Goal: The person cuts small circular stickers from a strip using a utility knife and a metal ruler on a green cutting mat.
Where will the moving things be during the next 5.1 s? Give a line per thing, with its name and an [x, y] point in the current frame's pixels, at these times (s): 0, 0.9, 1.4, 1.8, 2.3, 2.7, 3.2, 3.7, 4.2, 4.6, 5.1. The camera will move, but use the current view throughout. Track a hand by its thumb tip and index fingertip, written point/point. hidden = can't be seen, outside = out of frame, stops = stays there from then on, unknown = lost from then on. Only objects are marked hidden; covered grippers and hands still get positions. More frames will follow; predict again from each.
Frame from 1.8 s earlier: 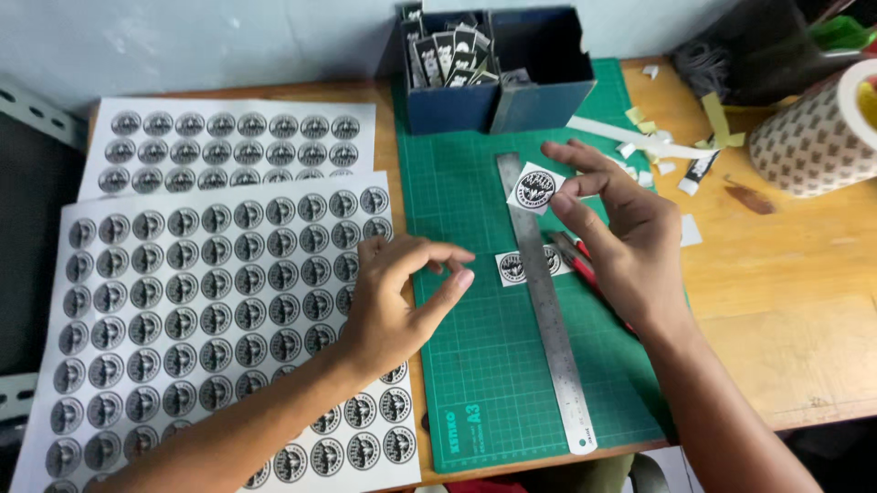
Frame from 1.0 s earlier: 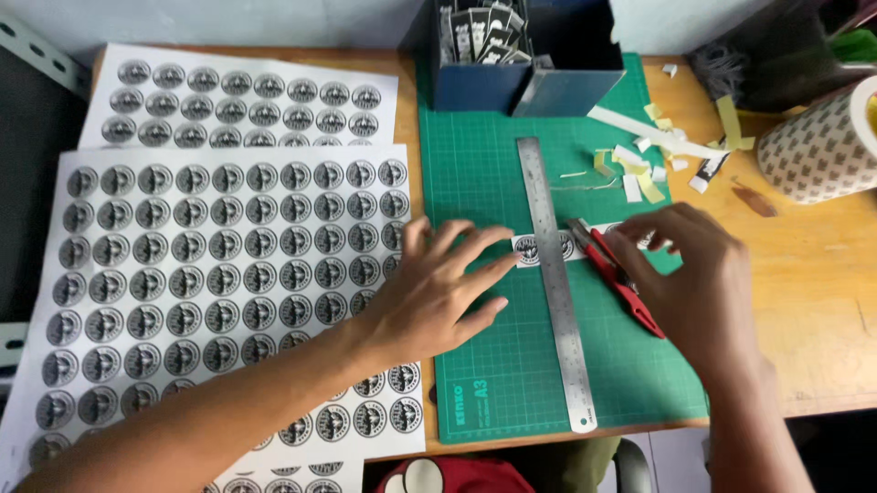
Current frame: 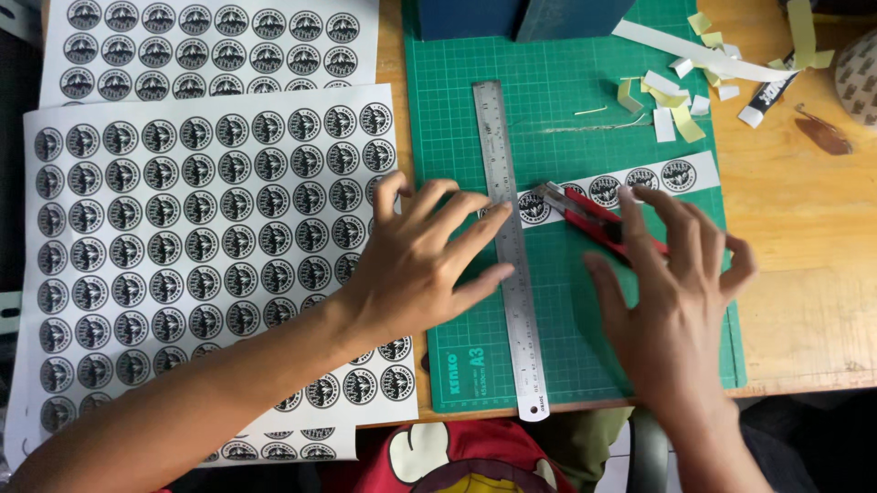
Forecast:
metal ruler: [511, 249] [509, 241] [509, 237] [511, 234] [511, 237] [509, 239] [509, 246] [506, 245] [505, 243] [501, 249] [522, 235]
red utility knife: [600, 223] [585, 185] [582, 187] [583, 186] [583, 188] [634, 167] [556, 242] [532, 239] [555, 289] [620, 214] [642, 244]
left hand: [514, 262]/[504, 210] [528, 279]/[508, 206] [533, 276]/[508, 207] [533, 271]/[509, 207] [534, 279]/[510, 209] [531, 284]/[509, 209] [531, 286]/[506, 212] [527, 281]/[498, 228] [524, 282]/[502, 214] [503, 268]/[497, 219] [486, 235]/[489, 201]
right hand: [588, 252]/[617, 197] [557, 213]/[587, 179] [559, 214]/[587, 181] [559, 213]/[587, 179] [562, 212]/[588, 178] [615, 194]/[649, 162] [558, 260]/[554, 202] [554, 267]/[538, 207] [565, 312]/[553, 245] [600, 230]/[627, 174] [520, 247]/[536, 174]

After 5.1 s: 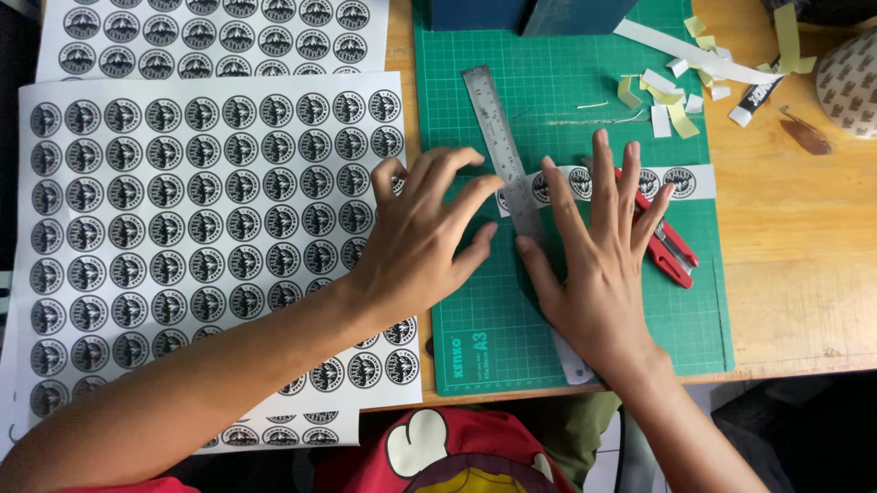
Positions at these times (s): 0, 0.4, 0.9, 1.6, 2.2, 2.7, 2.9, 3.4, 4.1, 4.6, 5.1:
metal ruler: [526, 223] [541, 212] [528, 214] [529, 219] [539, 214] stops
square-cut logo sticker: [503, 203] [513, 189] [498, 197] [494, 201] [491, 211] [490, 212] [490, 214] [522, 163] outside hidden hidden
left hand: [492, 222]/[497, 188] [505, 234]/[516, 198] [503, 229]/[488, 213] [496, 225]/[484, 220] [492, 226]/[480, 191] [491, 227]/[480, 191] [489, 228]/[483, 194] [491, 207]/[492, 167] [504, 224]/[508, 201] [491, 229]/[498, 201] [498, 224]/[503, 204]
right hand: [524, 235]/[542, 162] [541, 225]/[555, 169] [540, 232]/[538, 176] [548, 252]/[526, 188] [505, 223]/[511, 190] [491, 229]/[507, 197] [494, 229]/[508, 199] [545, 163]/[546, 173] outside [562, 249]/[576, 217] [572, 267]/[572, 208]

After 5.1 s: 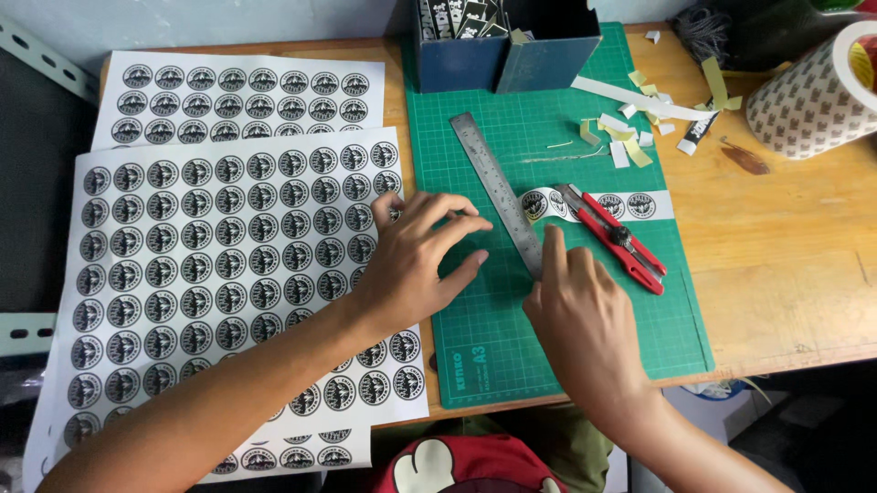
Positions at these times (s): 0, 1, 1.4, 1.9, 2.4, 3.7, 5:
metal ruler: [526, 246] [574, 258] [538, 277] [522, 295] [524, 286] [523, 270] [522, 281]
red utility knife: [612, 237] [612, 237] [612, 237] [612, 237] [554, 195] [577, 177] [565, 236]
strip of round stickers: [599, 205] [599, 205] [599, 205] [599, 205] [543, 212] [565, 202] [579, 205]
left hand: [486, 249]/[488, 232] [485, 260]/[493, 223] [504, 277]/[511, 214] [499, 266]/[506, 232] [536, 312]/[520, 241] [546, 307]/[526, 228] [542, 314]/[516, 229]
right hand: [556, 286]/[550, 234] [587, 296]/[578, 248] [556, 321]/[543, 263] [586, 249]/[610, 200] [543, 214]/[559, 188] [560, 199]/[580, 168] [568, 262]/[555, 201]

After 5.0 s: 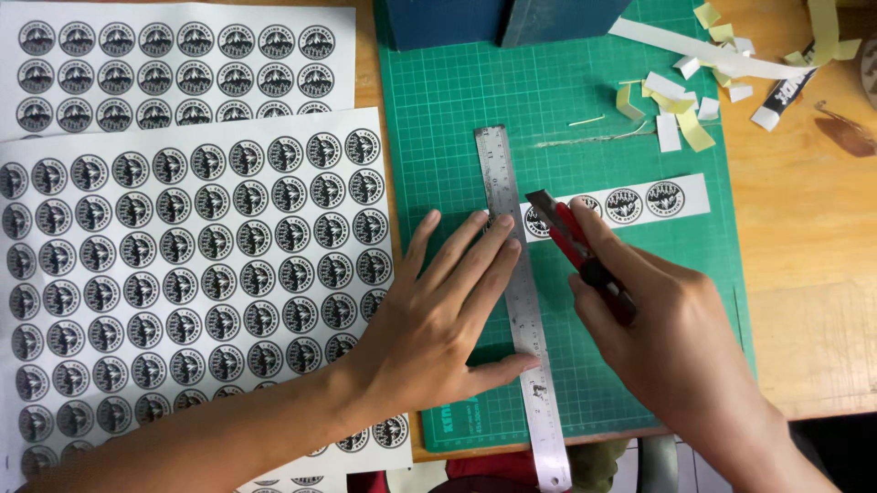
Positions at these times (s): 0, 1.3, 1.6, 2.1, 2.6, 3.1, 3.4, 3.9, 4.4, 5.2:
metal ruler: [522, 307] [522, 309] [523, 310] [523, 307] [522, 308] [523, 313] [522, 315] [524, 313] [557, 291] [559, 291]
red utility knife: [581, 253] [560, 264] [557, 261] [553, 268] [554, 295] [647, 206] [630, 213] [645, 213] stops
square-cut logo sticker: hidden hidden hidden hidden hidden [504, 249] [504, 249] [504, 249] [487, 257] [488, 260]
left hand: [544, 358]/[516, 246] [537, 362]/[518, 250] [540, 361]/[518, 248] [537, 360]/[518, 251] [542, 362]/[519, 251] [540, 361]/[512, 259] [510, 323]/[505, 257] [496, 314]/[493, 251] [506, 317]/[485, 265] [498, 307]/[477, 245]
right hand: [583, 285]/[572, 204] [569, 294]/[557, 213] [572, 296]/[551, 211] [569, 308]/[546, 225] [569, 348]/[562, 269] [640, 238]/[653, 191] [548, 269]/[575, 209] [511, 314]/[500, 273] [547, 288]/[537, 247] [489, 260]/[512, 223]

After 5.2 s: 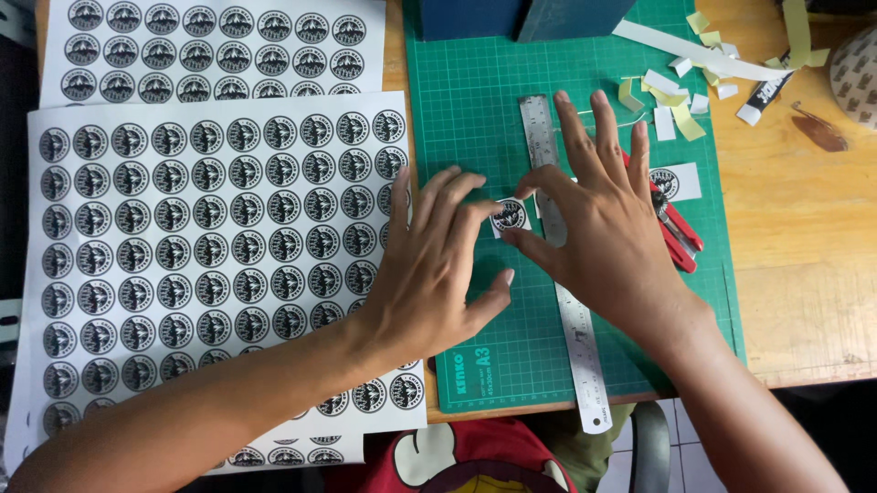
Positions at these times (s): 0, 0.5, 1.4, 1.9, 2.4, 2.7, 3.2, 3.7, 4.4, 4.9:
metal ruler: [563, 263] [563, 263] [563, 263] [563, 263] [563, 263] [563, 263] [587, 254] [593, 261] [527, 282] [527, 275]
red utility knife: [663, 216] [663, 216] [663, 216] [663, 216] [663, 216] [663, 216] [663, 216] [663, 216] [663, 216] [619, 162]
square-cut logo sticker: [510, 216] [505, 228] [500, 248] outside hidden hidden hidden hidden hidden hidden
left hand: [511, 272]/[495, 212] [508, 241]/[495, 210] [491, 228]/[481, 235] [500, 237]/[493, 234] [515, 255]/[512, 233] [528, 277]/[534, 207] [546, 300]/[544, 206] [551, 320]/[539, 211] [531, 289]/[503, 219] [543, 309]/[514, 204]
right hand: [502, 233]/[524, 198] [508, 232]/[514, 215] [539, 206]/[529, 228] outside/[641, 30] [647, 101]/[652, 119] [562, 309]/[591, 257] [594, 293]/[610, 240] [621, 305]/[605, 235] [556, 305]/[541, 251] [619, 199]/[637, 161]

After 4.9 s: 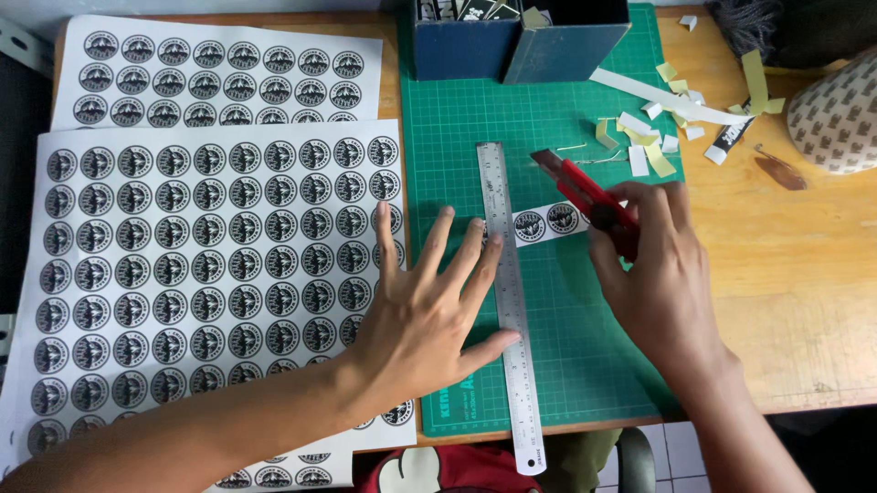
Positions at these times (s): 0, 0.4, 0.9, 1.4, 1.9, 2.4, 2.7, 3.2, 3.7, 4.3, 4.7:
metal ruler: [510, 305] [511, 300] [516, 296] [516, 287] stops
red utility knife: [596, 201] [581, 250] [566, 234] stops
strip of round stickers: [555, 220] [552, 237] [546, 244] stops
left hand: [524, 338]/[498, 237] [521, 336]/[500, 239] [531, 344]/[508, 230] [526, 336]/[507, 230] [533, 338]/[512, 228] stops
right hand: [598, 234]/[614, 200] [566, 274]/[590, 233] [565, 251]/[580, 234] stops

